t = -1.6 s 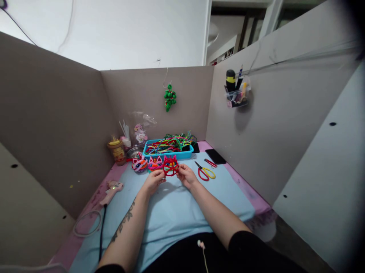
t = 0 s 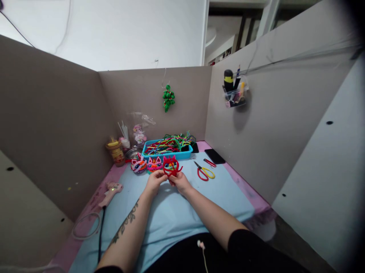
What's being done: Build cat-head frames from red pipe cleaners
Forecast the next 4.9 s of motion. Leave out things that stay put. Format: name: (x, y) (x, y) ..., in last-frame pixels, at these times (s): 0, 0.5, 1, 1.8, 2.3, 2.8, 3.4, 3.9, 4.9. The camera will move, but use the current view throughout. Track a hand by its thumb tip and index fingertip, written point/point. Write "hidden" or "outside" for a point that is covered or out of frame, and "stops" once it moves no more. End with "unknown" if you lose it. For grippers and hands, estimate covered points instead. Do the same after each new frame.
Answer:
left hand: (169, 176)/(167, 175) (169, 176)/(167, 176) (169, 176)/(167, 178) (165, 174)/(163, 176) (163, 175)/(163, 173) (160, 171)/(160, 170) (161, 171)/(161, 168) stops
right hand: (167, 174)/(170, 179) (167, 175)/(171, 179) (166, 177)/(170, 179) (178, 167)/(178, 165) (175, 170)/(176, 170) (170, 177)/(172, 174) (168, 175)/(171, 174) stops

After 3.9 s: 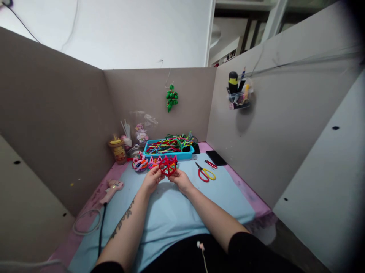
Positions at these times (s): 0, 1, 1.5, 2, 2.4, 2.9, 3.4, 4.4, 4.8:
red pipe-cleaner wheel frame: (168, 168) (168, 167) (170, 165) (165, 174) (165, 175) (172, 164) (169, 164) stops
left hand: (163, 170)/(163, 166) (164, 171)/(164, 167) (160, 169)/(161, 164) (159, 168)/(160, 170) (160, 170)/(158, 175) (170, 176)/(169, 174) (169, 175)/(170, 175) stops
right hand: (168, 178)/(169, 173) (169, 176)/(169, 174) (173, 173)/(174, 172) (171, 179)/(171, 179) (171, 179)/(172, 179) (175, 169)/(176, 171) (171, 173)/(173, 174) stops

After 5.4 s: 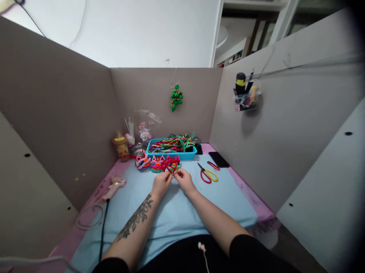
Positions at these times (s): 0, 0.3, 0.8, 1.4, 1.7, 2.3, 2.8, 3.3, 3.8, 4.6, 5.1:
left hand: (172, 175)/(173, 180) (171, 175)/(173, 179) (171, 177)/(173, 179) (171, 175)/(173, 178) (172, 175)/(173, 180) (173, 175)/(174, 179) (173, 176)/(174, 180) (172, 174)/(174, 177) (172, 175)/(173, 176) (172, 175)/(173, 174) (164, 168)/(166, 169)
right hand: (174, 173)/(176, 176) (174, 174)/(174, 177) (174, 171)/(175, 176) (175, 172)/(175, 175) (173, 172)/(174, 172) (175, 172)/(179, 168) (174, 171)/(178, 168) (175, 173)/(178, 169) (175, 171)/(175, 175) (179, 166)/(179, 172) (177, 172)/(176, 174)

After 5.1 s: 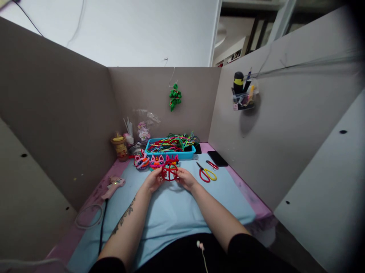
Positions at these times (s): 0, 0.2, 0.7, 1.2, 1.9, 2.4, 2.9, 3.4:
red pipe-cleaner wheel frame: (170, 172) (169, 173) (170, 171) (171, 172) (171, 170) (164, 166) (162, 167) (161, 167)
left hand: (163, 168)/(165, 169) (162, 169)/(163, 170) (164, 169)/(164, 170) (165, 170)/(165, 171) (165, 169)/(165, 170) (159, 166)/(160, 166) (156, 166)/(158, 166) (155, 167)/(157, 166)
right hand: (176, 171)/(175, 173) (175, 172)/(176, 174) (177, 171)/(177, 171) (177, 170)/(177, 171) (179, 166)/(177, 168) (181, 165)/(180, 167) (183, 172)/(183, 180) (204, 245)/(195, 251)

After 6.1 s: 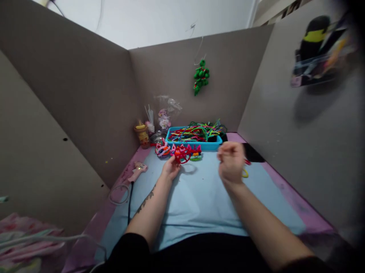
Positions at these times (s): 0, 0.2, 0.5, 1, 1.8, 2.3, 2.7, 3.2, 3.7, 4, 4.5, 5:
red pipe-cleaner wheel frame: (182, 156) (184, 157) (187, 158) (191, 160) (194, 159) (196, 158) (200, 155) (192, 161) (192, 162) (193, 163) stops
left hand: (176, 156)/(177, 155) (177, 156)/(179, 155) (180, 157)/(182, 156) (184, 158)/(185, 158) (186, 157)/(187, 158) (193, 163)/(192, 163) (183, 157)/(181, 161) (184, 157)/(185, 159) (185, 157)/(185, 160) (186, 159)/(187, 162) stops

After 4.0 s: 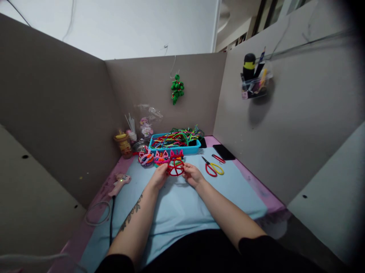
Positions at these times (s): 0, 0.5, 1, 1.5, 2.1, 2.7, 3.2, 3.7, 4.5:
red pipe-cleaner wheel frame: (176, 168) (177, 164) (177, 165) (175, 165) (177, 166) (175, 168) (174, 175) (176, 168) (176, 164)

